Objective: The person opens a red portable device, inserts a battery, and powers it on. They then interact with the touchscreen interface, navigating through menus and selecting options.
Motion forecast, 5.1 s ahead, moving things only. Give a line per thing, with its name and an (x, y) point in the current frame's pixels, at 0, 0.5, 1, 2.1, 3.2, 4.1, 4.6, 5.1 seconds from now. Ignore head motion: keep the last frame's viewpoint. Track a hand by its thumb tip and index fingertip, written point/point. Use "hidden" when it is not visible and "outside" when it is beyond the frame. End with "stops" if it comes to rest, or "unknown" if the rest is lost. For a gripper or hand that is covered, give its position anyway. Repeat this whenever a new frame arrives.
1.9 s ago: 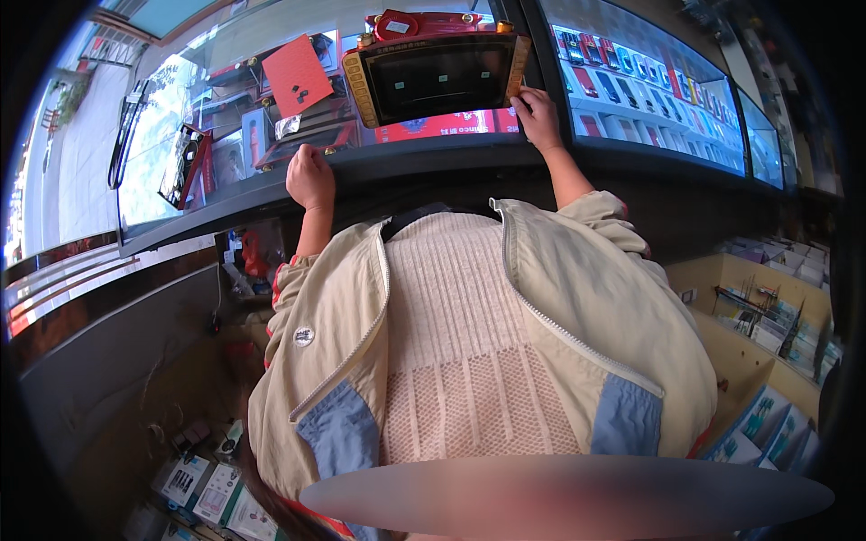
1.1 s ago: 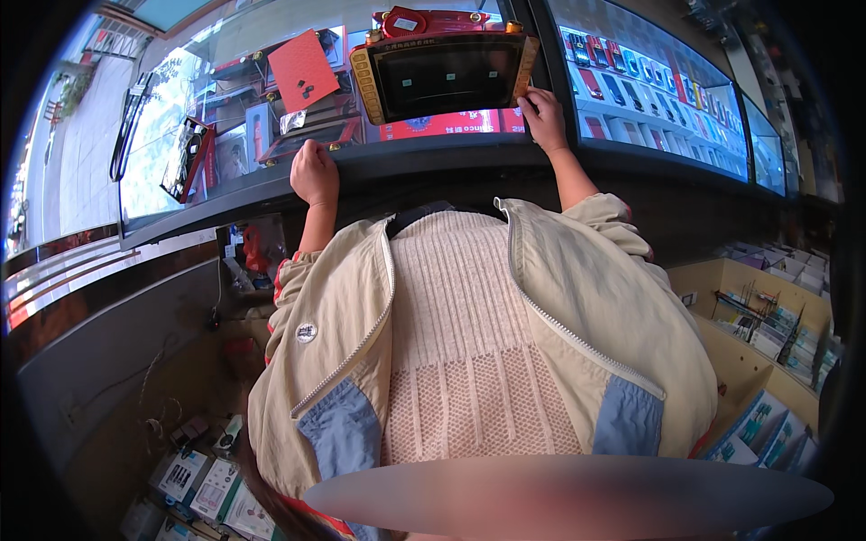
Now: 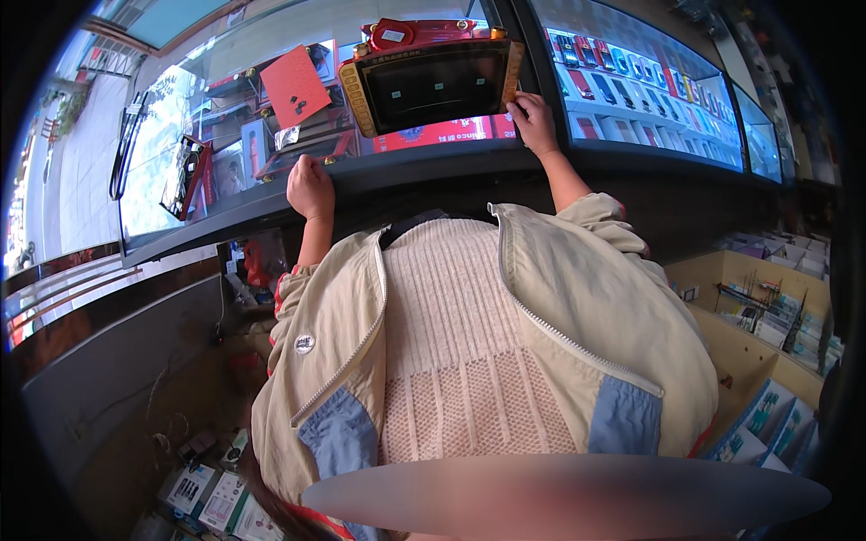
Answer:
red and gold portable video player: (433, 84) (433, 84) (433, 84) (433, 84) (432, 91) (434, 108) stops
left hand: (313, 163)/(313, 167) (314, 163)/(314, 166) (314, 163)/(314, 166) (314, 162)/(314, 166) (343, 95)/(355, 84) (342, 105)/(359, 94) stops
right hand: (508, 104)/(511, 98) (508, 104)/(511, 98) (508, 104)/(511, 98) (508, 105)/(511, 99) (517, 81)/(506, 81) (499, 49)/(496, 42) (485, 55)/(502, 53) (512, 72)/(506, 69)

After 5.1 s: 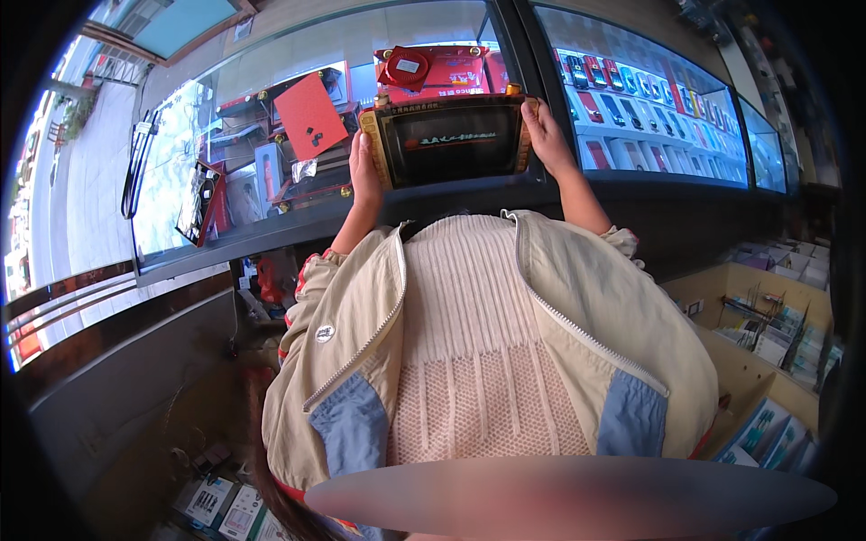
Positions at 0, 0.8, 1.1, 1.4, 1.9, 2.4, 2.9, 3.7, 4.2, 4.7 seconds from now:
red and gold portable video player: (449, 139) (580, 100) (597, 92) stops
left hand: (360, 137)/(373, 125) (518, 58)/(524, 56) (540, 54)/(545, 55) (538, 56)/(542, 58) (496, 75)/(491, 68) (391, 166)/(397, 151) (388, 165)/(396, 152) stops
right hand: (526, 104)/(520, 99) (651, 95)/(631, 89) (658, 87)/(640, 85) (650, 87)/(636, 87) (637, 72)/(634, 72) (633, 69)/(635, 72) (635, 67)/(630, 66) stops

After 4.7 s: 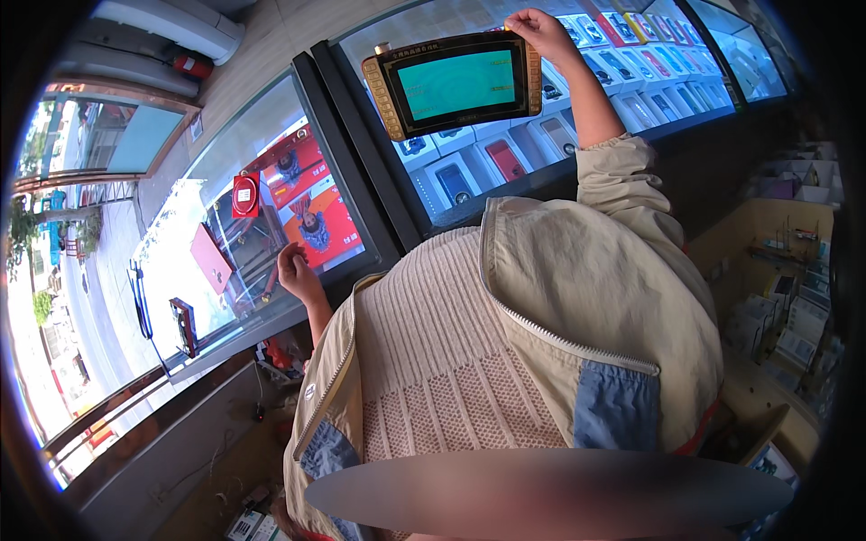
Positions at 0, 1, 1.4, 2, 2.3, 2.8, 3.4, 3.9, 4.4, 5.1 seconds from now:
right hand: (509, 25)/(509, 22) (513, 22)/(509, 18) (543, 70)/(538, 66) (530, 110)/(534, 84) (531, 109)/(534, 83) (534, 109)/(537, 83) (534, 101)/(537, 83) stops

